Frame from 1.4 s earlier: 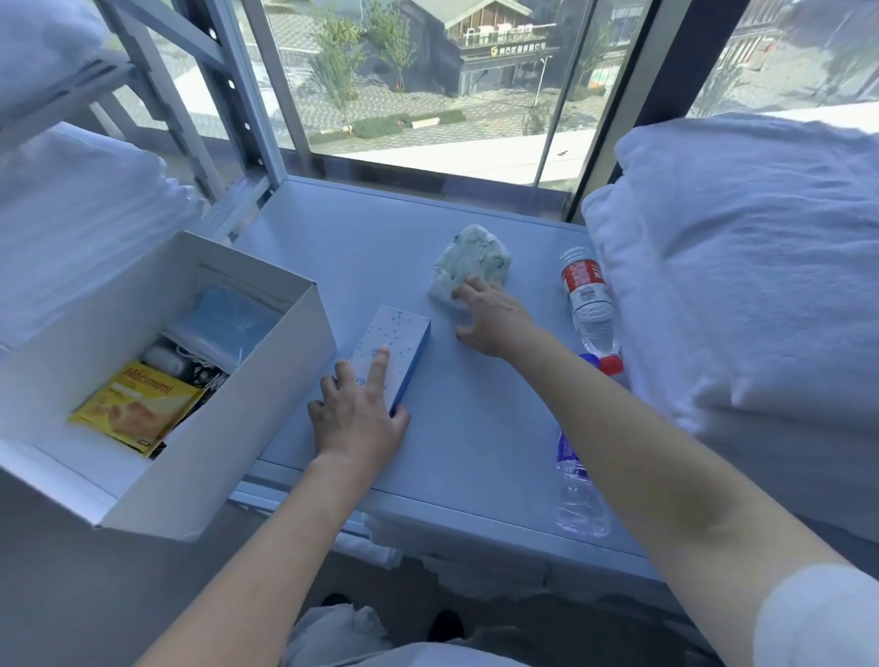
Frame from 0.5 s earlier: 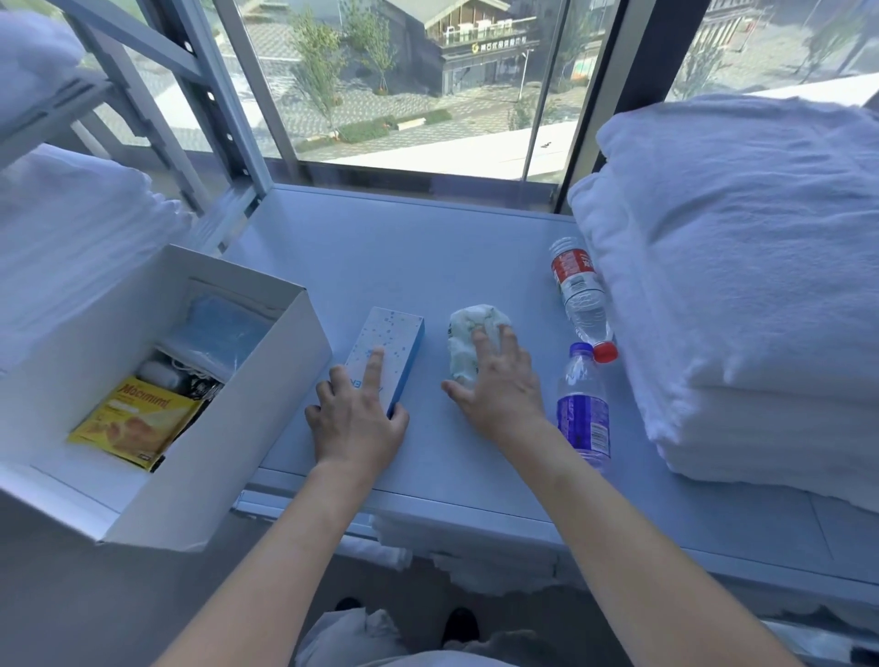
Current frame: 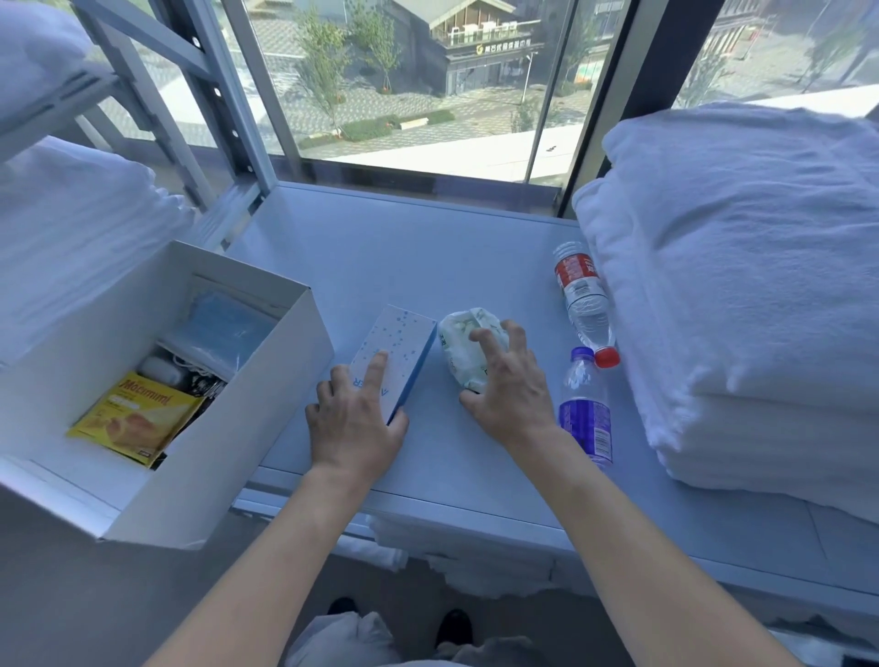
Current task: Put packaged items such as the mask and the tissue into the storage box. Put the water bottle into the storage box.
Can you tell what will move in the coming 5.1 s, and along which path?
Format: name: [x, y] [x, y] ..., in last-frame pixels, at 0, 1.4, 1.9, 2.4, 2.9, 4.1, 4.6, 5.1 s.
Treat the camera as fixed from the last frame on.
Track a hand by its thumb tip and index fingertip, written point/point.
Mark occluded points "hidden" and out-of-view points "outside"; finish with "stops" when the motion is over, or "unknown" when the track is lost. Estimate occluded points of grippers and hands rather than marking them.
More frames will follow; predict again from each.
white and blue carton: [394, 358] [164, 352] [165, 348] [159, 343] [163, 340] [147, 362] stops
green-patterned tissue pack: [470, 344] [187, 288] [189, 324] [175, 378] [188, 399] stops
purple-label water bottle: [586, 424] [586, 424] [586, 424] [586, 424] [586, 424] [586, 424] [573, 422] [530, 434]
left hand: [402, 406]/[376, 353] [152, 390]/[111, 329] [157, 380]/[127, 327] [146, 371]/[158, 322] [160, 439]/[199, 373] [319, 364]/[335, 300] [491, 391]/[506, 334] [506, 441]/[529, 367]
right hand: [466, 395]/[474, 338] [193, 337]/[191, 232] [150, 346]/[207, 279] [143, 436]/[196, 393] [162, 429]/[201, 384] [383, 374]/[420, 311] [552, 432]/[588, 376] [557, 476]/[541, 419]

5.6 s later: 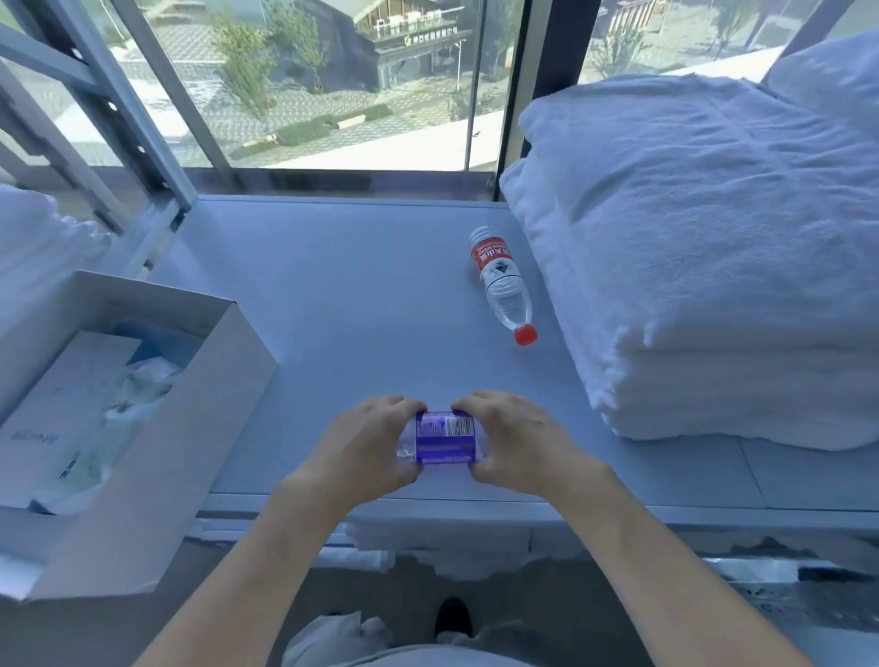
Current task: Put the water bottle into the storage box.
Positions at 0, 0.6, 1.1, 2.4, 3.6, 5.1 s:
purple-label water bottle: [445, 437] [343, 365] [88, 364] [46, 390] [58, 382] [58, 382]
red-label water bottle: [501, 279] [501, 279] [501, 279] [501, 279] [501, 279] [442, 334]
left hand: [424, 455]/[429, 410] [300, 397]/[295, 337] [40, 422]/outside [10, 430]/outside [332, 320]/[306, 266] [414, 371]/[417, 315]
right hand: [469, 458]/[454, 419] [367, 388]/[340, 337] [116, 373]/[49, 327] [82, 384]/[3, 328] [403, 316]/[405, 253] [467, 370]/[459, 327]

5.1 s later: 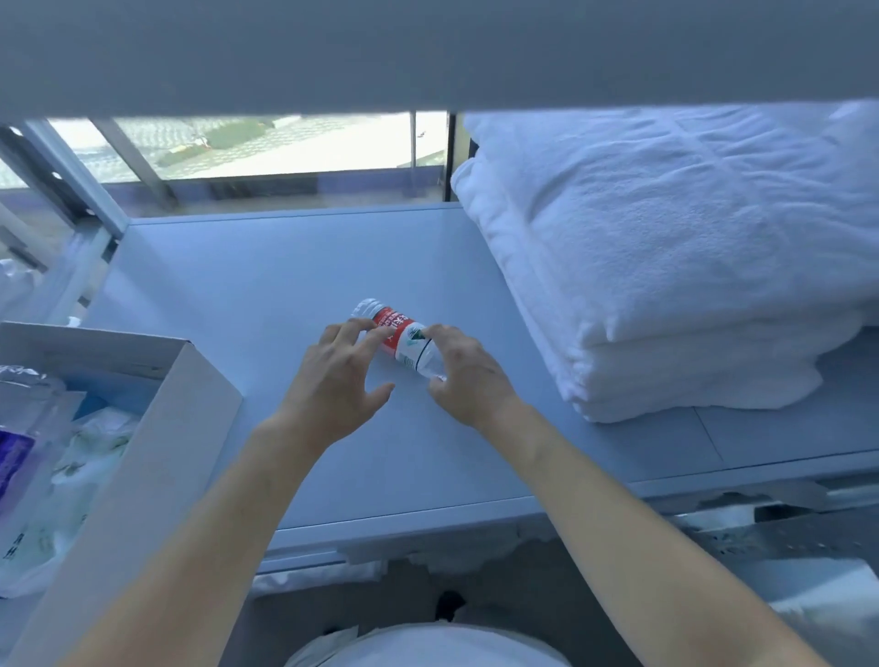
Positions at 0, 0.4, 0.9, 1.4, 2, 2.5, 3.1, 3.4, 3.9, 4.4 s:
green-patterned tissue pack: [69, 492] [69, 492] [69, 492] [69, 492] [69, 492] [69, 492] [69, 492] [69, 492] [69, 492] [166, 444]
purple-label water bottle: [11, 454] [11, 454] [11, 454] [11, 454] [11, 454] [11, 454] [11, 454] [11, 454] [11, 454] [67, 408]
red-label water bottle: [412, 344] [417, 391] [403, 396] [233, 347] outside outside [28, 487] [1, 490] [1, 485] [92, 435]
white cardboard storage box: [89, 474] [89, 474] [89, 474] [89, 474] [89, 474] [89, 474] [89, 474] [89, 474] [43, 475] [118, 426]
left hand: [389, 386]/[385, 329] [397, 406]/[407, 359] [381, 414]/[389, 370] [211, 382]/[194, 312] outside outside [39, 525]/outside [11, 527]/outside [102, 559]/[78, 532] [155, 516]/[137, 506]
right hand: [440, 378]/[428, 335] [457, 416]/[431, 375] [441, 418]/[421, 369] [297, 368]/[246, 308] [57, 423]/outside [82, 422]/[4, 444] [108, 427]/[36, 448] [94, 423]/[32, 439] [167, 439]/[138, 443] [232, 419]/[216, 421]

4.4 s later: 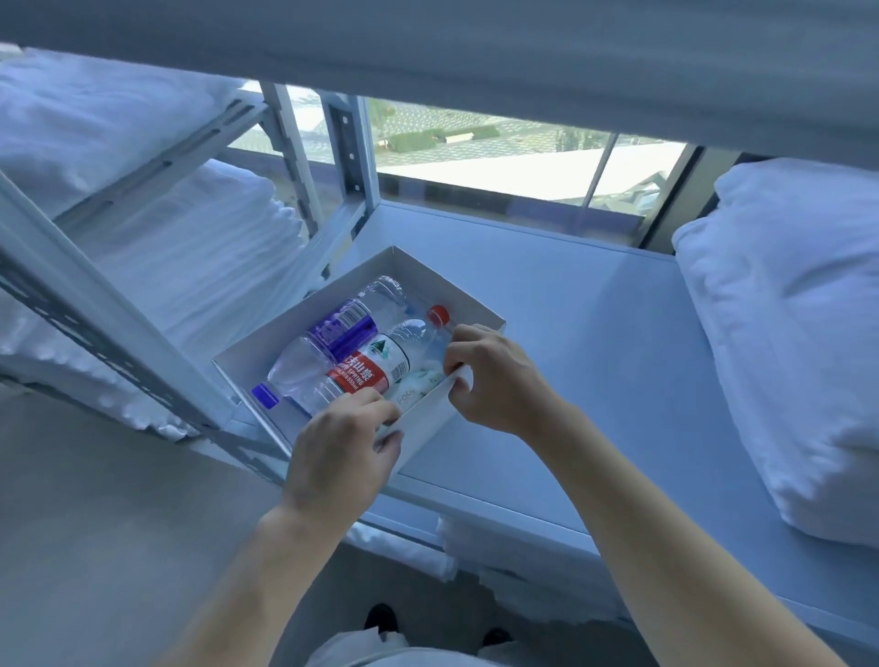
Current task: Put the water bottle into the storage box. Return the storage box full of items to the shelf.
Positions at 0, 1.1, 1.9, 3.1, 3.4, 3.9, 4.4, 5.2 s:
green-patterned tissue pack: [419, 385] [521, 381] [509, 388] [475, 456] [435, 546] outside hidden hidden
purple-label water bottle: [342, 331] [529, 302] [527, 308] [410, 354] [353, 419] outside hidden hidden
red-label water bottle: [385, 359] [532, 347] [519, 354] [467, 414] [421, 496] outside hidden hidden
white cardboard storage box: [364, 358] [525, 346] [523, 353] [434, 399] [386, 466] outside outside hidden
left hand: [401, 437]/[394, 424] [473, 396]/[477, 382] [452, 410]/[456, 387] [436, 512]/[428, 504] [401, 616]/[388, 623] outside unknown
right hand: [467, 385]/[457, 382] [577, 434]/[562, 405] [567, 440]/[572, 418] [539, 458]/[539, 443] [509, 527]/[505, 513] outside outside unknown

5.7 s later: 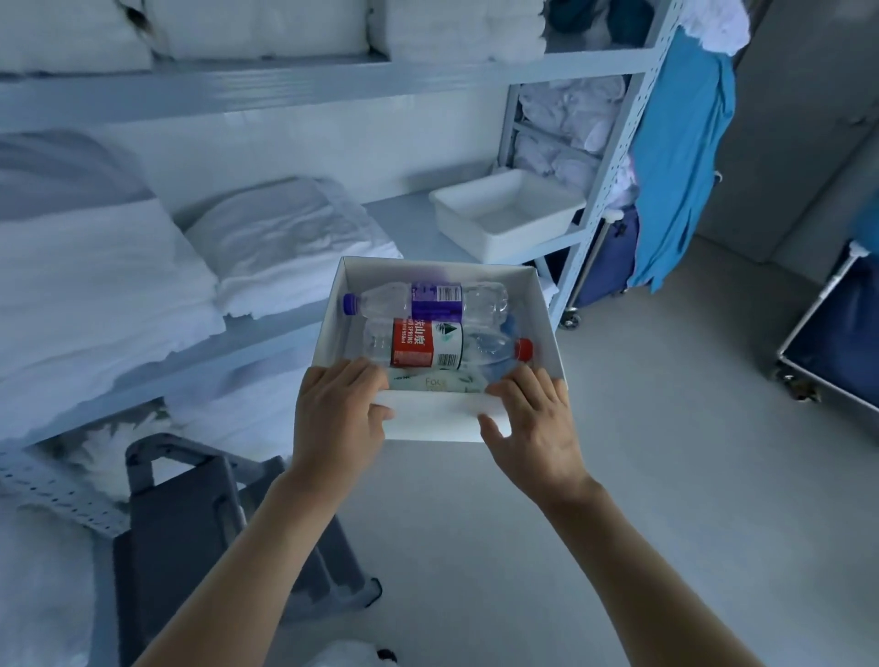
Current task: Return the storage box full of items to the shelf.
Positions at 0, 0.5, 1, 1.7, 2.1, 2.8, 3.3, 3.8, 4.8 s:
green-patterned tissue pack: [434, 380] [461, 259] [576, 194] [645, 147] [599, 119] [551, 110] [562, 105] [562, 112] [536, 146]
purple-label water bottle: [434, 301] [472, 219] [569, 169] [634, 134] [596, 109] [543, 102] [540, 105] [536, 114] [513, 146]
red-label water bottle: [444, 345] [474, 248] [575, 191] [640, 150] [599, 122] [549, 112] [551, 111] [548, 118] [524, 151]
white cardboard storage box: [437, 347] [472, 256] [566, 200] [629, 158] [594, 131] [545, 121] [543, 120] [539, 128] [515, 158]
left hand: [391, 412]/[376, 396] [429, 333]/[421, 313] [508, 277]/[505, 253] [569, 231]/[570, 209] [548, 200]/[548, 182] [520, 186]/[518, 171] [521, 186]/[518, 173] [518, 194]/[516, 183] [496, 219]/[499, 213]
right hand: [484, 413]/[496, 391] [512, 344]/[522, 324] [578, 280]/[587, 262] [627, 233]/[636, 219] [601, 203]/[608, 189] [563, 186]/[569, 173] [554, 176]/[558, 166] [544, 181]/[546, 173] [525, 207]/[525, 203]

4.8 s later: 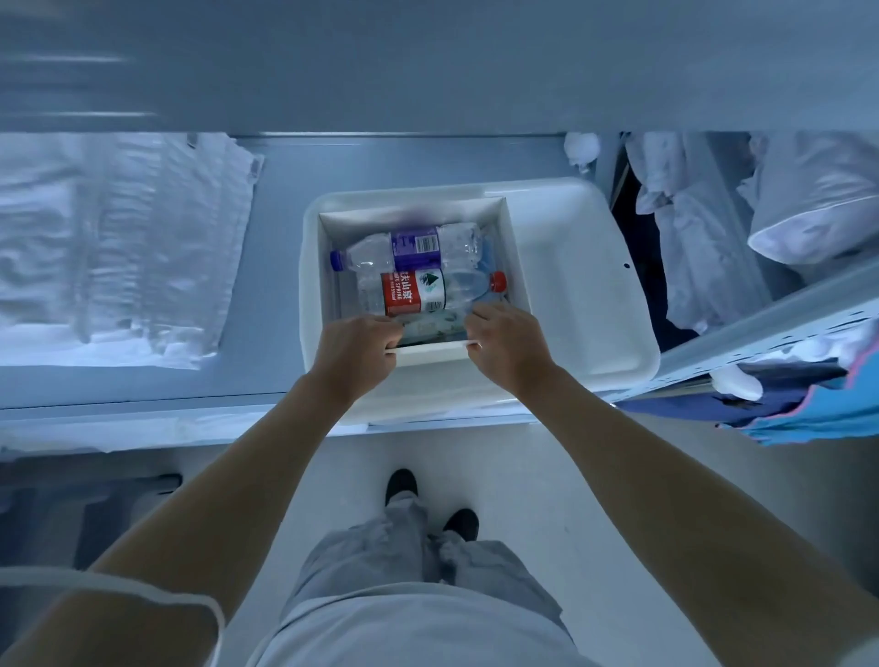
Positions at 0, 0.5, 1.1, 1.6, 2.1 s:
green-patterned tissue pack: [431, 327] [434, 310] [430, 297] stops
red-label water bottle: [429, 290] [430, 278] [431, 269] stops
white plastic tub: [529, 286] [529, 286] [529, 286] [521, 280] [513, 268]
left hand: [381, 357]/[380, 356] [392, 341]/[387, 339] [384, 333]/[383, 314] [418, 389]/[406, 373] [395, 369]/[388, 368]
right hand: [477, 347]/[477, 341] [479, 331]/[476, 330] [473, 336]/[475, 310] [490, 387]/[499, 371] [472, 369]/[482, 365]

